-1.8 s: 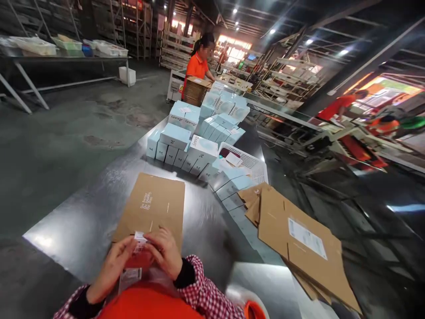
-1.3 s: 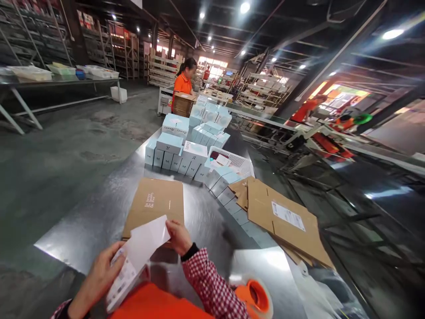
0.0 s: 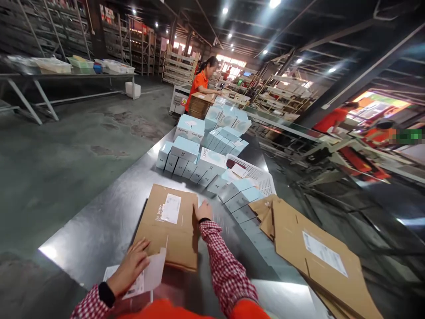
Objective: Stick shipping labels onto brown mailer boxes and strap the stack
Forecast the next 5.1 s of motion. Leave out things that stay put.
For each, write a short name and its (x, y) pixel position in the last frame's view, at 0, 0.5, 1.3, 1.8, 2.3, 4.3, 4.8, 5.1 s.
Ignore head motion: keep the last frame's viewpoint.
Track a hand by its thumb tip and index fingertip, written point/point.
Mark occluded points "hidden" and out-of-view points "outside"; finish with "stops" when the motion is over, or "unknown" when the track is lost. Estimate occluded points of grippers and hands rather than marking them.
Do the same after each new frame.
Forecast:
strip of shipping labels: (138, 278) (137, 258) (135, 252) (146, 266) (158, 265) (135, 256) (140, 274) (141, 272)
flat brown mailer box: (169, 227) (180, 231) (205, 157) (205, 157) (205, 157) hidden hidden hidden
white shipping label: (171, 208) (181, 211) (212, 157) (212, 157) (212, 157) hidden hidden hidden
white shipping label: hidden hidden hidden hidden (185, 208) (215, 155) stops
left hand: (146, 257)/(146, 262) (133, 247)/(135, 241) (132, 234)/(124, 252) (153, 254)/(151, 251) (146, 264)/(147, 270) (116, 245)/(127, 235) (134, 242)/(133, 219) (145, 249)/(142, 238)
right hand: (188, 202)/(196, 198) (208, 219)/(210, 220) (181, 197)/(178, 185) (160, 252)/(155, 251) (189, 201)/(189, 200) (203, 171)/(197, 177) (153, 255)/(150, 250) (151, 254)/(153, 247)

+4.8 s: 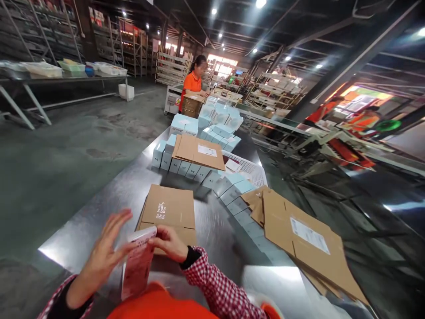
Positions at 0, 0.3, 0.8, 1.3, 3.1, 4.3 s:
strip of shipping labels: (137, 261) (139, 261) (143, 261) (152, 261) (149, 249) (155, 261)
flat brown mailer box: (169, 215) (169, 215) (169, 215) (169, 215) (199, 151) (200, 150)
white shipping label: hidden hidden hidden (177, 206) (206, 150) (206, 149)
left hand: (131, 233)/(129, 213) (142, 240)/(139, 231) (147, 240)/(141, 227) (142, 253)/(144, 258) (136, 246)/(140, 245) (140, 259)/(144, 258)
right hand: (149, 243)/(147, 241) (148, 244)/(150, 238) (153, 239)/(153, 239) (180, 197)/(183, 195) (207, 163)/(205, 165) (178, 199)/(180, 195)

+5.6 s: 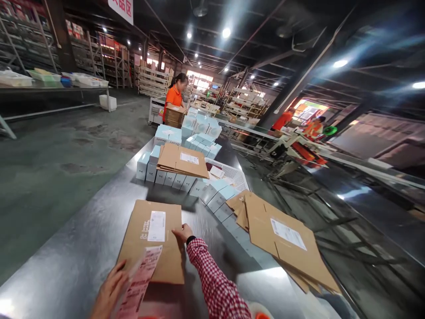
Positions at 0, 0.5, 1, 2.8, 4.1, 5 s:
strip of shipping labels: (138, 282) (126, 294) (114, 297) (139, 292) (132, 269) (130, 286)
flat brown mailer box: (154, 240) (170, 197) (183, 161) (183, 161) hidden hidden
flat brown mailer box: hidden (148, 244) (148, 244) (148, 244) (184, 172) (187, 160)
white shipping label: (157, 226) (174, 191) (189, 159) (189, 159) hidden hidden
white shipping label: hidden hidden hidden (154, 225) (190, 161) (193, 157)
left hand: (124, 276)/(129, 269) (117, 277)/(121, 271) (111, 276)/(114, 265) (126, 283)/(132, 278) (111, 273)/(116, 271) (126, 270)/(124, 254)

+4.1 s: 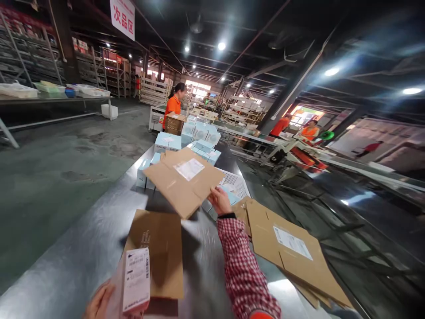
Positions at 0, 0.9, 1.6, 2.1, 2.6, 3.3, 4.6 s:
strip of shipping labels: (131, 284) (128, 302) (143, 304) (140, 293) (130, 289) (124, 300) (143, 312)
flat brown mailer box: (184, 180) (187, 167) (187, 167) (187, 167) (187, 167) hidden hidden
flat brown mailer box: (156, 252) (156, 252) (156, 252) (156, 252) (154, 257) (185, 168) (185, 168)
white shipping label: hidden (130, 300) (153, 238) (154, 236) (154, 237) (190, 166) (190, 166)
left hand: (109, 288)/(113, 286) (124, 284)/(122, 267) (126, 306)/(129, 307) (122, 301)/(127, 298) (114, 295)/(120, 290) (117, 292)/(122, 288) (125, 308)/(128, 307)
right hand: (208, 186)/(211, 188) (135, 276)/(135, 278) (155, 235)/(156, 222) (165, 225)/(172, 217) (181, 242)/(182, 242) (186, 185)/(186, 188) unknown

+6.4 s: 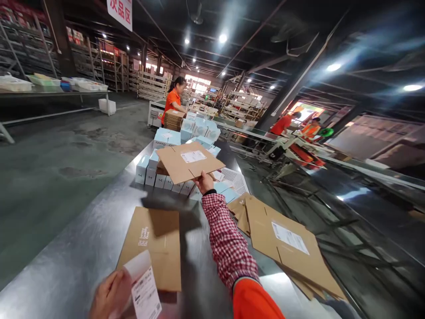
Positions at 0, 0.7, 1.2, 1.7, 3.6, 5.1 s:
strip of shipping labels: (141, 285) (126, 282) (127, 291) (129, 310) (107, 289) (122, 308)
flat brown mailer box: (153, 247) (153, 247) (153, 247) (153, 247) hidden (190, 162)
white shipping label: hidden (128, 282) (128, 292) (156, 232) hidden (194, 158)
left hand: (123, 275)/(124, 279) (121, 263)/(121, 245) (129, 260)/(125, 253) (124, 296)/(125, 297) (103, 263)/(103, 269) (126, 284)/(127, 294)
right hand: (202, 169)/(200, 172) (132, 268)/(133, 266) (137, 261)/(137, 267) (158, 223)/(161, 218) unknown

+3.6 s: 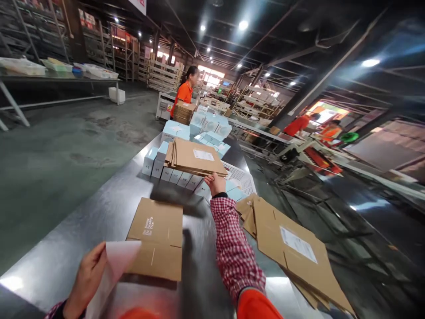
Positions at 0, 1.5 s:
strip of shipping labels: (114, 270) (126, 287)
left hand: (111, 246)/(110, 251) (130, 266)/(131, 275)

